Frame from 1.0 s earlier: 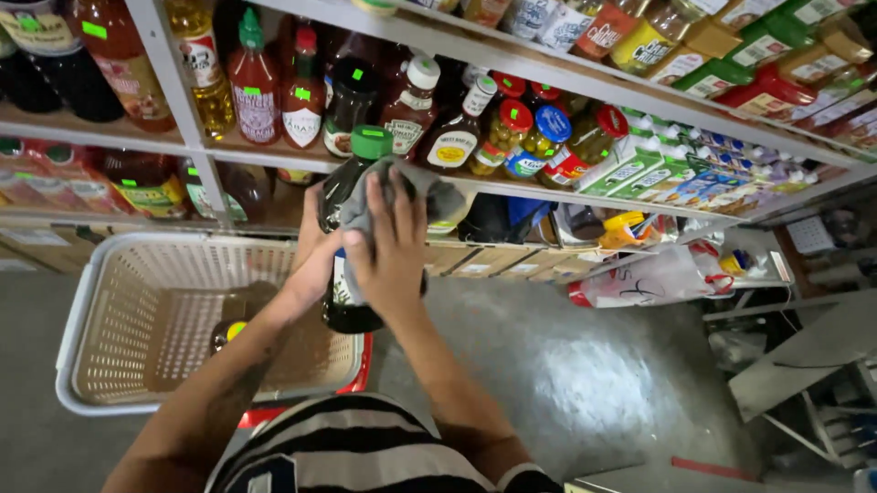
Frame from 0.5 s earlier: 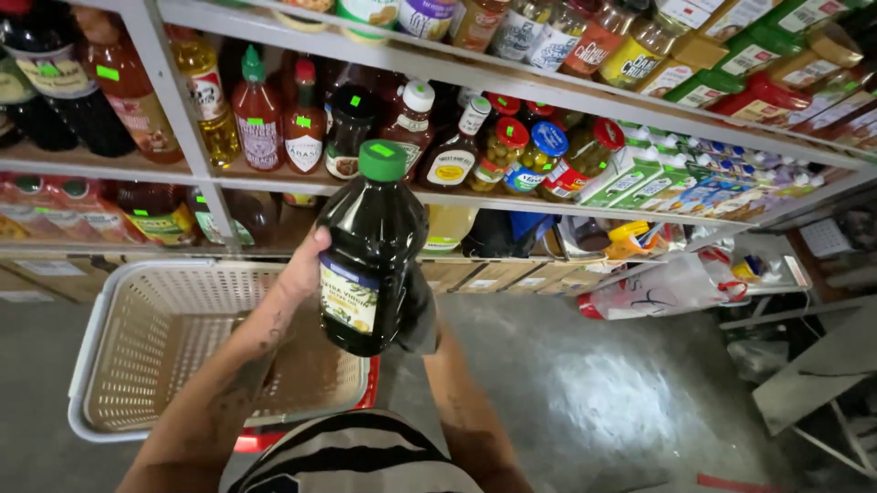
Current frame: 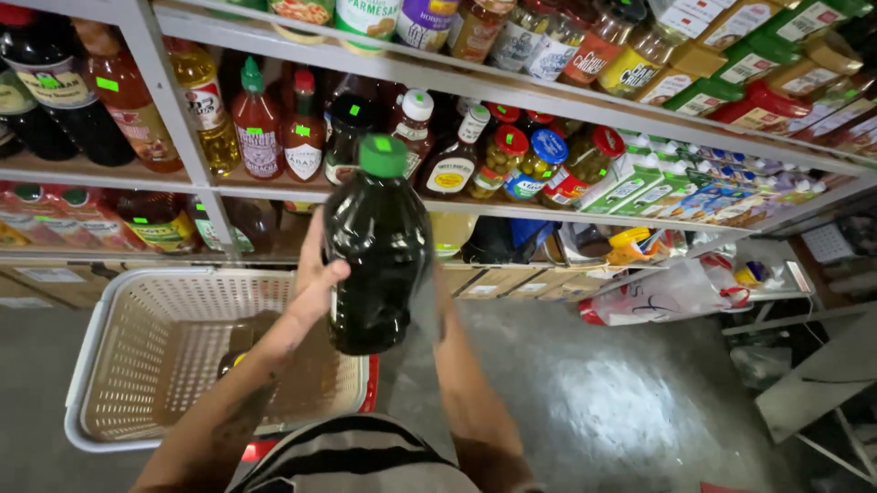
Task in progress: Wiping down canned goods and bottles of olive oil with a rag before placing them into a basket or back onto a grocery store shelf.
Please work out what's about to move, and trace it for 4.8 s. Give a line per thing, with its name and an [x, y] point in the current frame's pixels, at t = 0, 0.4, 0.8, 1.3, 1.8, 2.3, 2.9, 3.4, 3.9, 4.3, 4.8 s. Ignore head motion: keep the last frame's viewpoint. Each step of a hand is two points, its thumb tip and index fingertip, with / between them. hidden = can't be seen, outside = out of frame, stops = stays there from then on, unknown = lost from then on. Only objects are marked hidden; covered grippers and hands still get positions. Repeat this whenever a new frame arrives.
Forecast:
large dark olive oil bottle with green cap: [375, 249] [344, 222] [348, 255] [327, 245] [351, 258] [342, 245] [370, 209] [310, 226] [327, 222] [353, 213] [341, 262]
gray cleaning rag: [428, 294] [341, 278] [396, 254] [346, 252] [370, 271] [399, 307] [405, 310] [363, 308] [390, 317] [392, 334] [399, 369]
left hand: [349, 261]/[325, 199] [321, 237]/[312, 204] [315, 236]/[318, 210] [313, 230]/[299, 215] [320, 240]/[316, 219] [287, 235]/[331, 221] [369, 250]/[318, 168] [268, 228]/[315, 220] [276, 234]/[313, 216] [295, 233]/[306, 185] [264, 253]/[317, 221]
right hand: [428, 246]/[411, 225] [305, 317]/[322, 258] [376, 226]/[392, 192] [343, 251]/[363, 206] [388, 206]/[390, 177] [397, 241]/[395, 215] [419, 265]/[406, 239] [366, 310]/[370, 257] [392, 228]/[365, 231] [409, 242]/[368, 228] [410, 280]/[386, 262]

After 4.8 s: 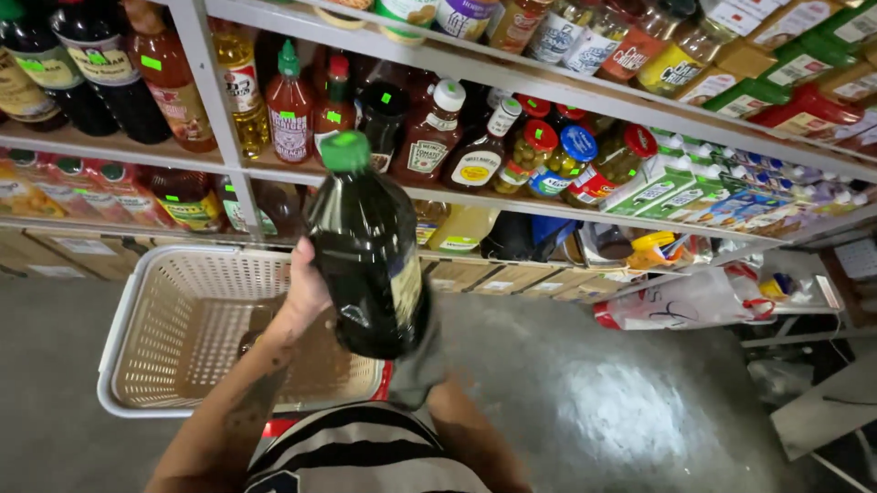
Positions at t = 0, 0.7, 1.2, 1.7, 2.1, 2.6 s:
large dark olive oil bottle with green cap: [367, 249] [354, 345] [382, 266] [375, 239] stops
gray cleaning rag: [418, 359] [415, 310] [414, 286] [392, 288] [387, 291] [378, 281]
left hand: [296, 235]/[346, 208] [388, 381]/[402, 351] [379, 315]/[401, 275] [378, 261]/[392, 229] [374, 262]/[384, 227] [378, 251]/[380, 223]
right hand: [434, 271]/[410, 252] [407, 361]/[378, 348] [414, 267]/[387, 261] [406, 239]/[389, 237] [402, 242]/[381, 239] [399, 244]/[386, 240]

